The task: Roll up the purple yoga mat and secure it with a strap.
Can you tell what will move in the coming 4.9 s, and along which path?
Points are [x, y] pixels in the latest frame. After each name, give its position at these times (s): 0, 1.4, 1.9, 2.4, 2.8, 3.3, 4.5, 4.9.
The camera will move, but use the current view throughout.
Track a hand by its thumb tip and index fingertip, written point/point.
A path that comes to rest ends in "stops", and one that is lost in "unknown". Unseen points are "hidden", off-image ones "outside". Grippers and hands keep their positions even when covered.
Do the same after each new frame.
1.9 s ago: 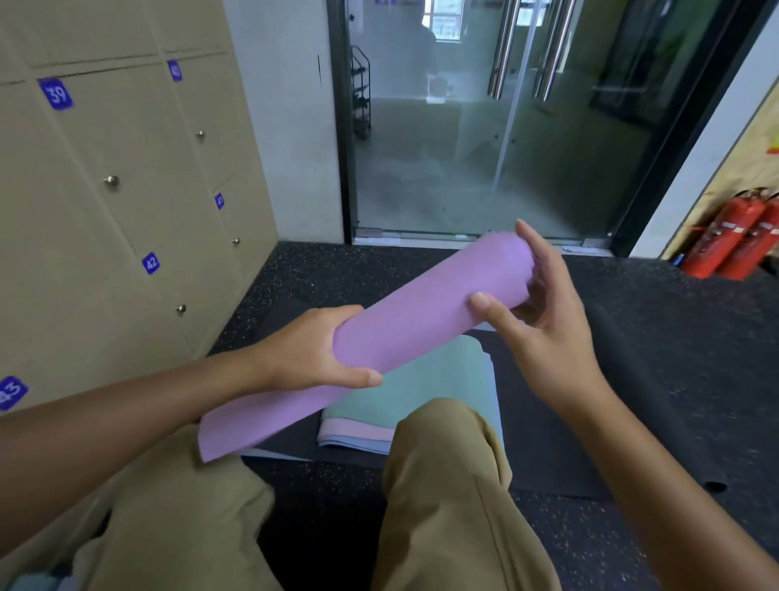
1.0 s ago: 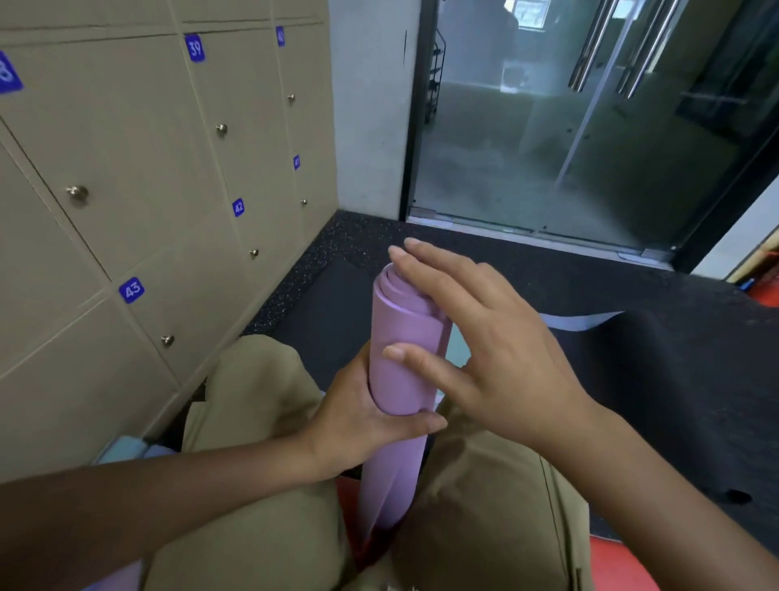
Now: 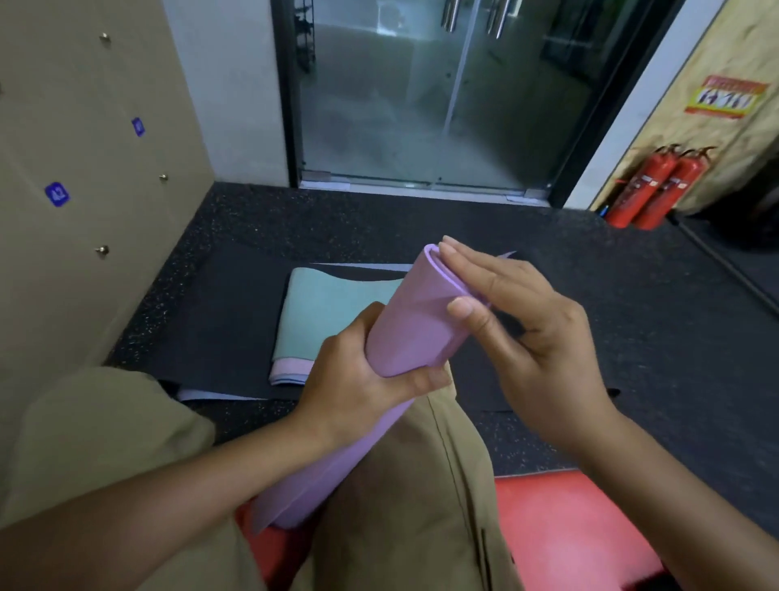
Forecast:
purple yoga mat: [387, 366] [403, 341] [401, 339] [396, 335] [394, 332] [394, 328] [365, 338] [399, 352]
black elastic strap: [453, 422] outside [668, 486] [611, 436] [594, 420] [561, 394] [509, 375] [516, 353]
left hand: [447, 373]/[412, 314] [563, 412]/[512, 376] [563, 406]/[506, 380] [560, 400]/[503, 379] [560, 401]/[501, 378] [564, 400]/[496, 383] [541, 340]/[492, 352] [475, 399]/[473, 323]
right hand: [457, 299]/[449, 249] outside/[662, 575] [674, 474]/[683, 493] [609, 428]/[593, 392] [572, 421]/[560, 397] [545, 408]/[534, 367] [526, 398]/[531, 341] [560, 338]/[560, 309]

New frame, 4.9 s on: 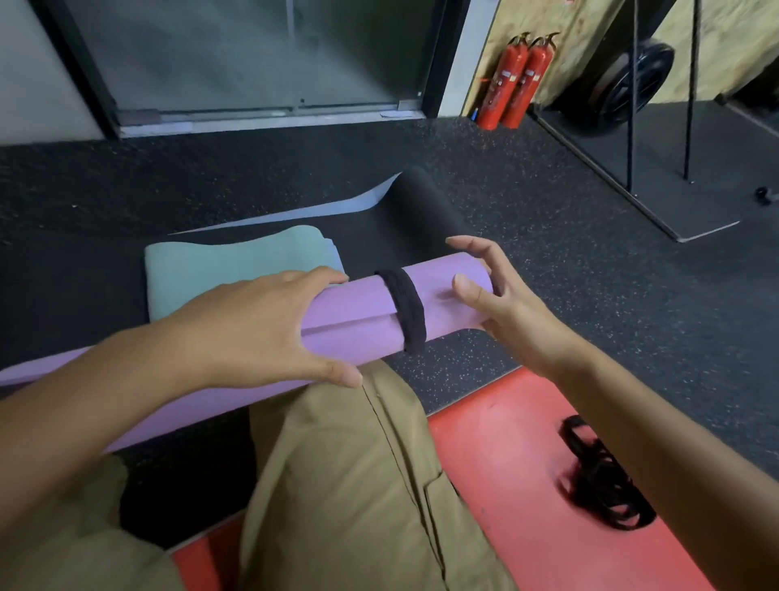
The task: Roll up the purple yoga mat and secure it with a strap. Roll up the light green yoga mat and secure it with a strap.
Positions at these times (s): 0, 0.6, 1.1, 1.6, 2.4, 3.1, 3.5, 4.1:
purple yoga mat: [268, 347] [182, 298] outside outside outside outside outside hidden
black elastic strap: [408, 308] [303, 226] outside outside outside outside outside hidden
left hand: [370, 384]/[354, 282] [263, 319]/[242, 213] outside outside outside outside outside outside
right hand: [450, 279]/[446, 241] [394, 214]/[410, 174] [75, 276]/[88, 219] outside outside outside outside outside

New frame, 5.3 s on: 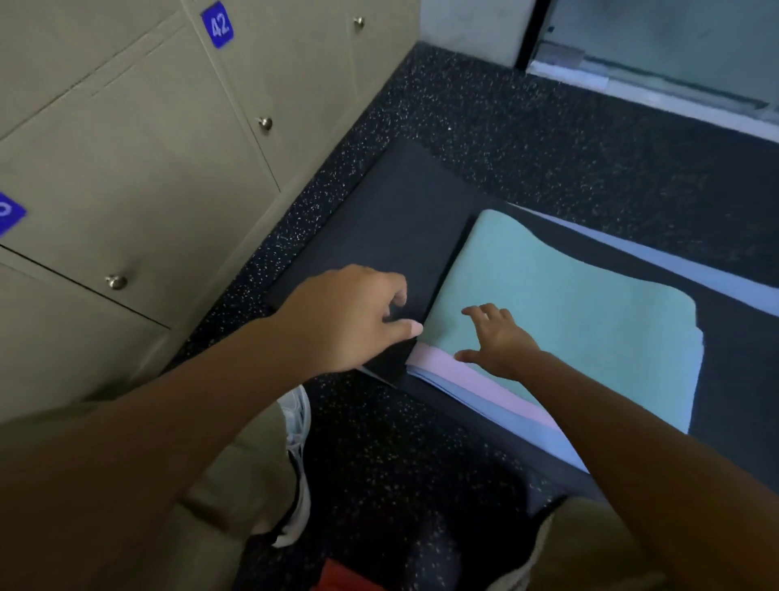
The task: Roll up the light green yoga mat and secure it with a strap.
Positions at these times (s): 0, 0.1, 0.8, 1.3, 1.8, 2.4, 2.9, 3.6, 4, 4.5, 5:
light green yoga mat: [572, 323] [572, 323] [556, 325] [556, 326] [555, 328] [608, 304] [641, 280] [684, 289] [644, 307] [546, 339] [569, 527]
left hand: [420, 324]/[402, 307] [420, 318]/[401, 301] [440, 312]/[417, 295] [454, 322]/[424, 310] [454, 318]/[420, 308] [521, 318]/[489, 304] [606, 332]/[580, 235] [671, 267]/[613, 277] [581, 208]/[552, 249] [452, 199]/[443, 197] [487, 468]/[450, 410]
right hand: [455, 353]/[466, 309] [451, 349]/[465, 303] [451, 363]/[461, 305] [459, 361]/[460, 327] [467, 351]/[471, 352] [537, 320]/[538, 320] [757, 305]/[756, 302] outside [760, 287]/[737, 244] [665, 369]/[667, 371] [640, 456]/[612, 448]

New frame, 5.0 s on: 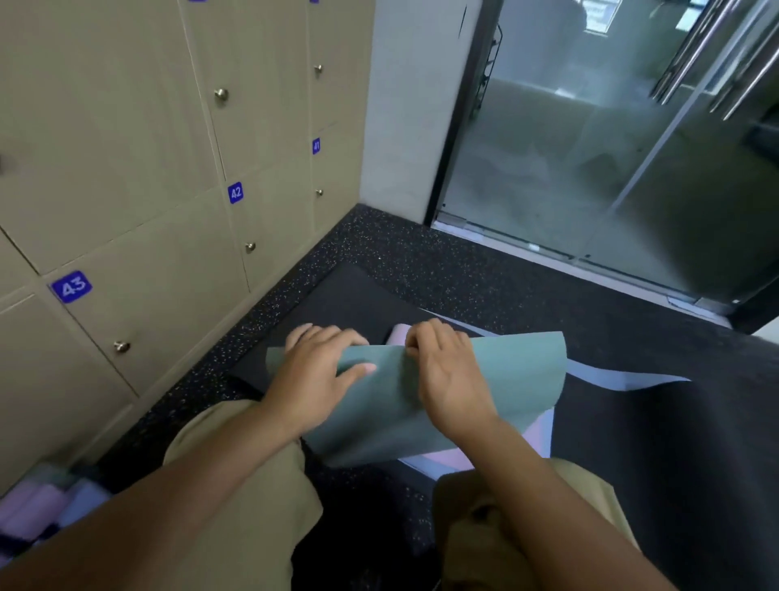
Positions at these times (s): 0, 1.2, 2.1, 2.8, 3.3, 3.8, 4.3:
light green yoga mat: [408, 396] outside outside outside outside outside outside
left hand: [374, 361]/[364, 356] outside outside outside outside outside outside
right hand: [428, 363]/[414, 355] outside outside outside outside outside outside

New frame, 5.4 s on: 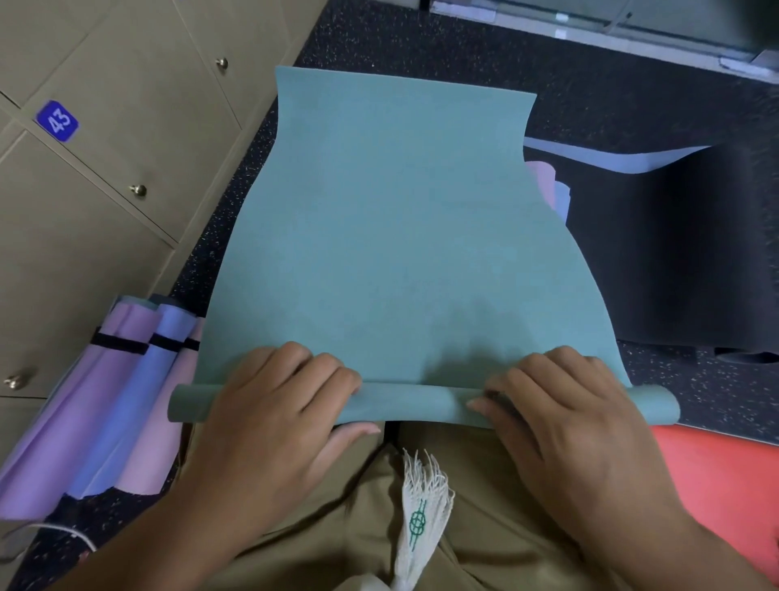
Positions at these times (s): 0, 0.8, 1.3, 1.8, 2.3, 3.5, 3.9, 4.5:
light green yoga mat: [408, 262] [403, 230] [410, 222] [414, 218] [413, 205] [417, 192] [417, 184] [415, 178]
left hand: [375, 417]/[340, 393] [374, 347]/[348, 334] [381, 329]/[355, 327] [384, 286]/[366, 285] [394, 303]/[368, 289] [409, 284]/[389, 249] [411, 241]/[398, 227] [399, 241]/[394, 222]
right hand: [483, 389]/[504, 400] [474, 340]/[485, 345] [470, 305]/[498, 313] [487, 309]/[500, 305] [478, 272]/[492, 286] [486, 257]/[491, 256] [483, 253]/[483, 242] [476, 237]/[480, 219]

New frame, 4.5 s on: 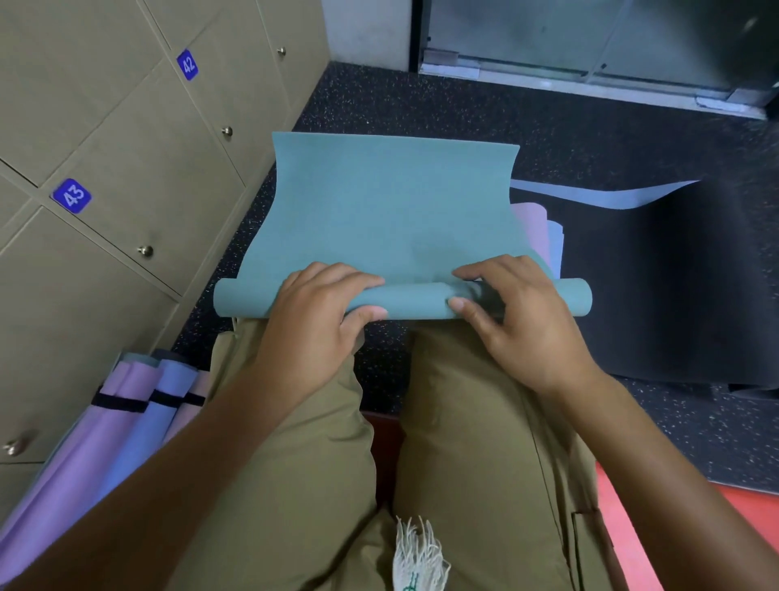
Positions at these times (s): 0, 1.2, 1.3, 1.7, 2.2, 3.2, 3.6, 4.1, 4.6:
light green yoga mat: [396, 244] [395, 233] [398, 235] [399, 227] [399, 219] [403, 425] [402, 428] [404, 421] [400, 401]
left hand: [382, 304]/[378, 284] [381, 265]/[370, 254] [379, 252]/[365, 257] [395, 262]/[351, 243] [384, 249]/[341, 198] [382, 574]/[345, 484] [382, 584]/[354, 511] [379, 538]/[363, 473] [370, 464]/[364, 439]
right hand: [458, 298]/[461, 278] [444, 290]/[452, 250] [445, 286]/[455, 247] [445, 252]/[461, 246] [446, 198]/[483, 221] [481, 507]/[514, 447] [466, 537]/[482, 466] [462, 493]/[463, 456] [449, 461]/[453, 430]

